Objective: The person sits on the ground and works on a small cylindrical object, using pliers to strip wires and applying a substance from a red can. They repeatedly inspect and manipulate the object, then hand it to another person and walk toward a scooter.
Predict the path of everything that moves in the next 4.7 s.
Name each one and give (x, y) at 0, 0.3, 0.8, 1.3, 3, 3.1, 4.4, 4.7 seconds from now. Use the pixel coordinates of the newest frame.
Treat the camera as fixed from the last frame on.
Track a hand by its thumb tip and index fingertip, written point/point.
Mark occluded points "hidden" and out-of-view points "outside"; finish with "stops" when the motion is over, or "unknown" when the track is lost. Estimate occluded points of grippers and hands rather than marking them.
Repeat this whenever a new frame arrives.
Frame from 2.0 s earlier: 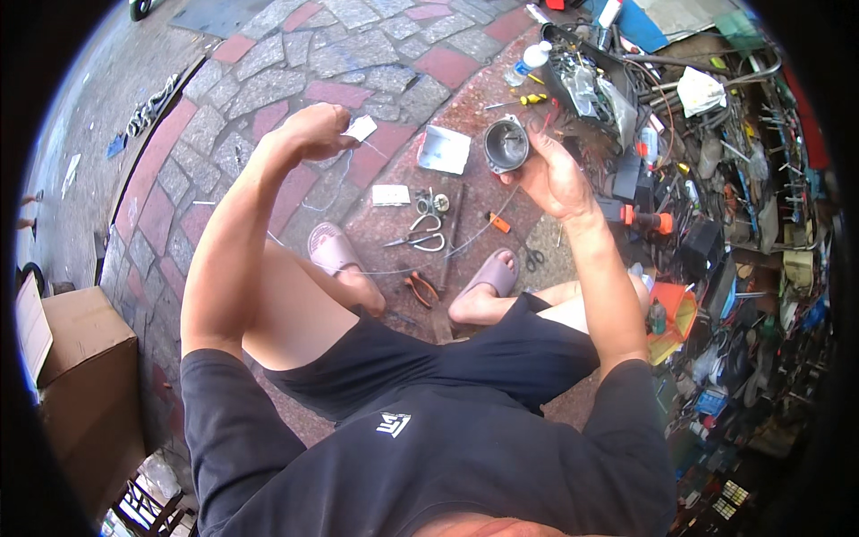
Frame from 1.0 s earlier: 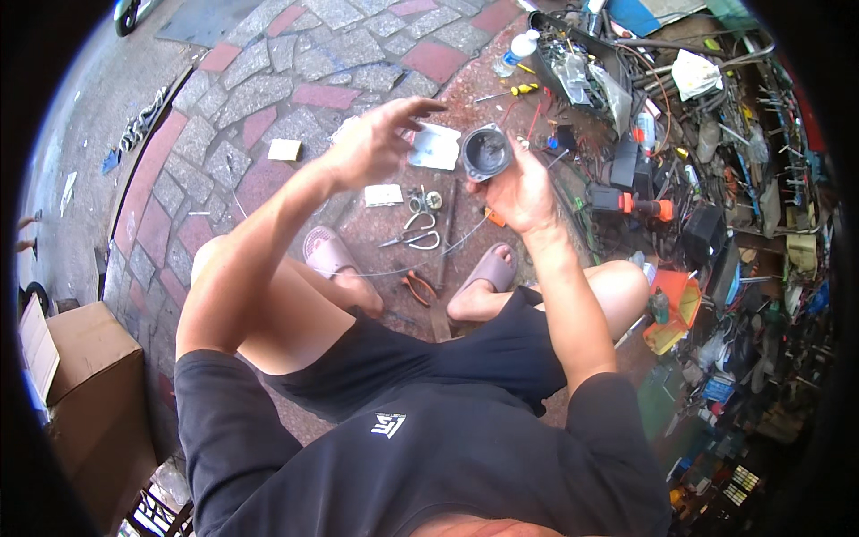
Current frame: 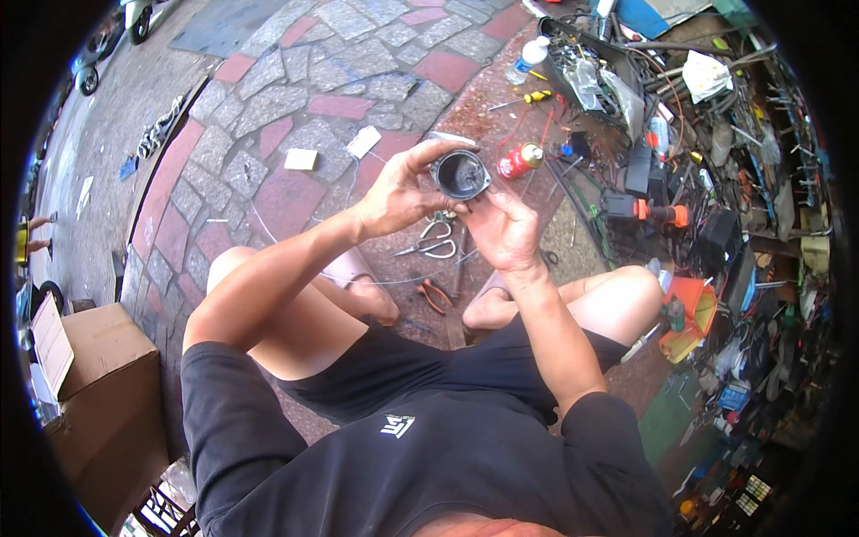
small round dark metal cup: (462, 175) (455, 168) (420, 151) (419, 129) (435, 129) (438, 130) (448, 143) (442, 141)
left hand: (461, 213)/(476, 150) (454, 202)/(470, 143) (422, 172)/(415, 145) (422, 154)/(409, 129) (439, 148)/(433, 121) (435, 147)/(432, 122) (438, 149)/(447, 138) (429, 148)/(436, 132)
right hand: (496, 182)/(467, 159) (500, 177)/(477, 165) (486, 172)/(481, 178) (564, 136)/(569, 135) (555, 122)/(559, 114) (554, 121)/(559, 114) (287, 220)/(255, 56) (169, 481)/(86, 480)

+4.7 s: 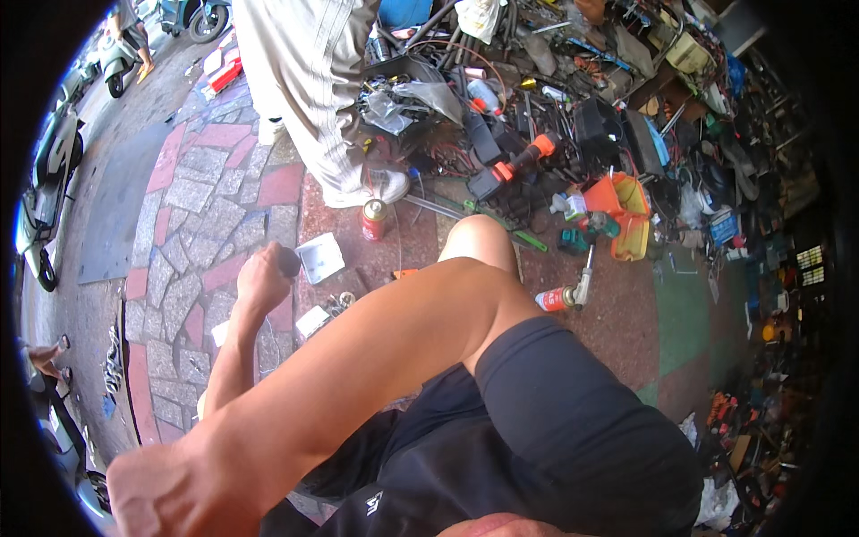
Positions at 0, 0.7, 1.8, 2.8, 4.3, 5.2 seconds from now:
small round dark metal cup: (287, 262) (278, 251) (276, 251) stops

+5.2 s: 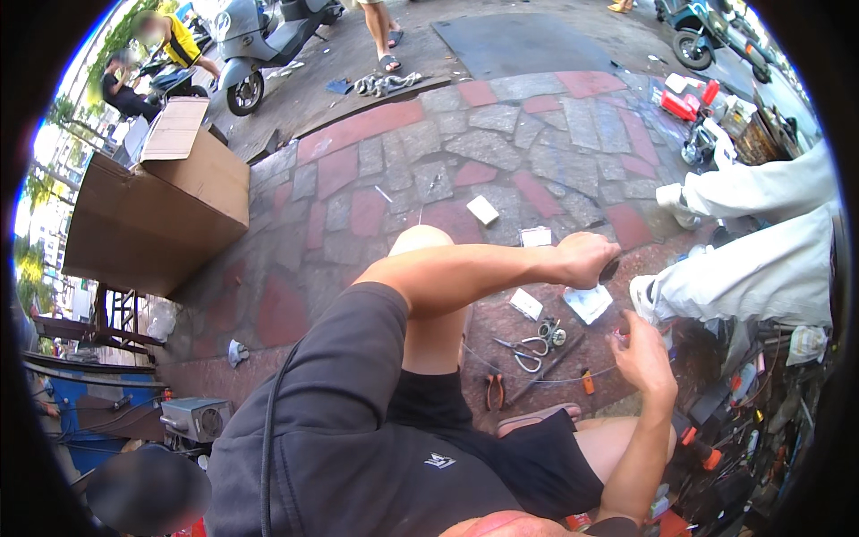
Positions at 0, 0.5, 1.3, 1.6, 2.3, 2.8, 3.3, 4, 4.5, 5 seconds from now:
small round dark metal cup: (608, 267) (639, 265) (645, 285) (649, 288) (658, 315) (657, 321) (644, 313) (636, 292) (637, 280) (633, 292)
left hand: (594, 273)/(604, 262) (628, 289)/(652, 254) (626, 311)/(654, 278) (624, 304)/(640, 280) (618, 289)/(601, 289) (625, 308)/(627, 306) (640, 290)/(649, 304) (634, 277)/(639, 286) (632, 263)/(637, 273) (632, 274)/(642, 280)
right hand: (613, 340)/(627, 313) (634, 301)/(661, 272) (637, 308)/(665, 275) (641, 310)/(669, 279) (651, 339)/(676, 304) (647, 342)/(676, 314) (629, 330)/(655, 305) (634, 324)/(656, 291) (614, 325)/(633, 290) (650, 311)/(662, 303)

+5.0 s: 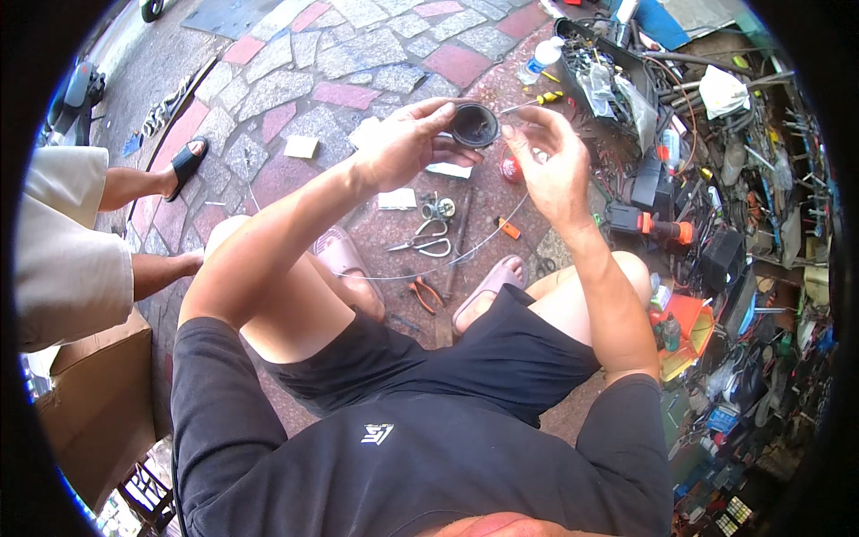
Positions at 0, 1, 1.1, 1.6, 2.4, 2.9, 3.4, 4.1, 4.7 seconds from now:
small round dark metal cup: (472, 125) (459, 133) (458, 129) (433, 98) stops
left hand: (455, 107)/(477, 107) (473, 158)/(475, 113) (469, 158)/(471, 112) (441, 124)/(434, 84) (447, 119)/(437, 84) (446, 116)/(431, 84) (448, 119)/(432, 88) (447, 119)/(435, 97) (448, 122)/(437, 94)
right hand: (506, 133)/(518, 116) (461, 104)/(469, 103) (468, 99)/(468, 103) (496, 108)/(496, 114) (520, 112)/(517, 119) (522, 112)/(518, 117) (519, 114)/(516, 118) stops

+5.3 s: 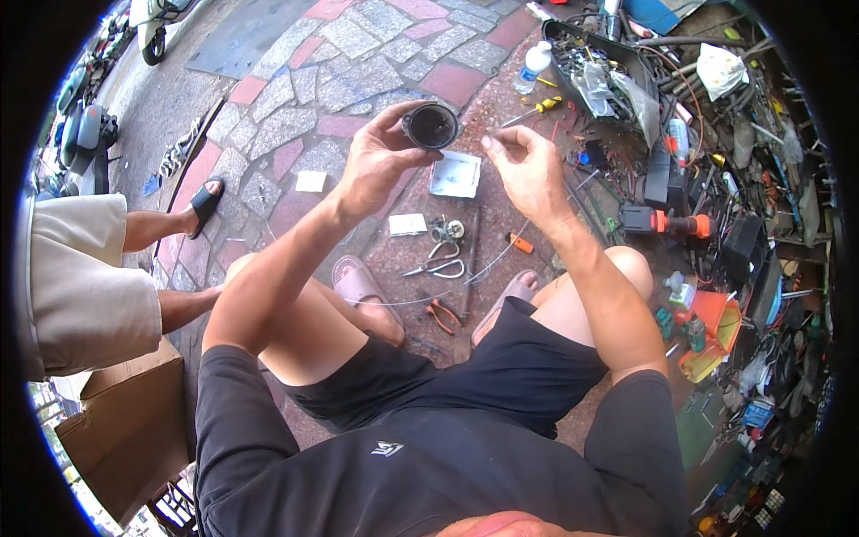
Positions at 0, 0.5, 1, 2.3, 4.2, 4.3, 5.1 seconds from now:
small round dark metal cup: (431, 126) (435, 130) (446, 140) (436, 125) (462, 130) (448, 127) (437, 116)
left hand: (435, 154)/(430, 105) (438, 159)/(436, 111) (449, 170)/(447, 119) (436, 154)/(434, 109) (460, 150)/(471, 119) (449, 150)/(457, 114) (429, 137)/(431, 115)
right hand: (483, 140)/(487, 143) (482, 133)/(484, 128) (464, 144)/(476, 138) (485, 133)/(487, 130) (304, 92)/(264, 46) unknown

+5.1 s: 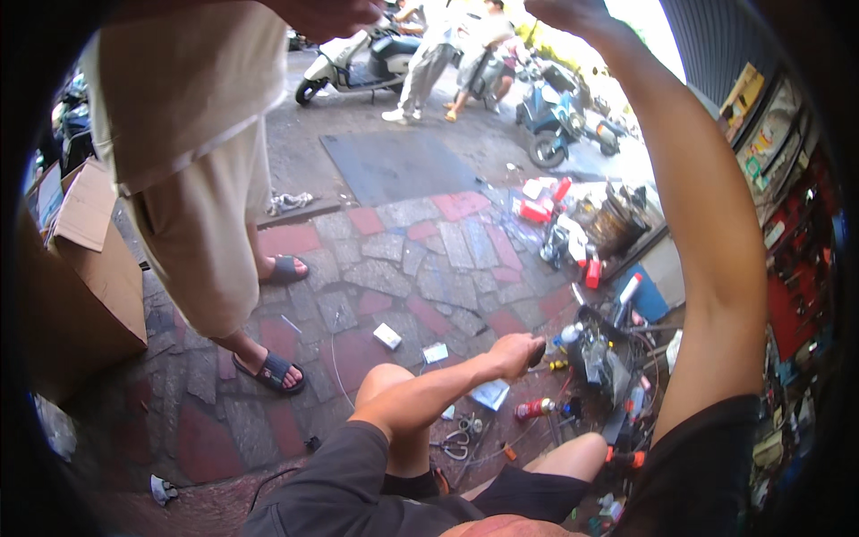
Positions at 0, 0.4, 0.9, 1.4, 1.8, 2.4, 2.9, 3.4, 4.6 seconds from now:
small round dark metal cup: (536, 353) (537, 333) (564, 364) (547, 399) (551, 405) (550, 413) (546, 409) (543, 408) (547, 417)
left hand: (525, 362)/(533, 351) (538, 351)/(546, 326) (561, 361)/(565, 358) (498, 407)/(493, 403) (511, 407)/(493, 410) (525, 443)/(545, 420) (530, 429)/(543, 418) (521, 420)/(534, 413) (505, 412)/(495, 409)
right hand: (534, 1)/outside (580, 324)/(583, 311) (553, 375)/(576, 355) (542, 412)/(555, 383) (549, 420)/(561, 390) (549, 426)/(559, 399) (544, 425)/(555, 395) (543, 424)/(551, 393) (545, 430)/(556, 402)

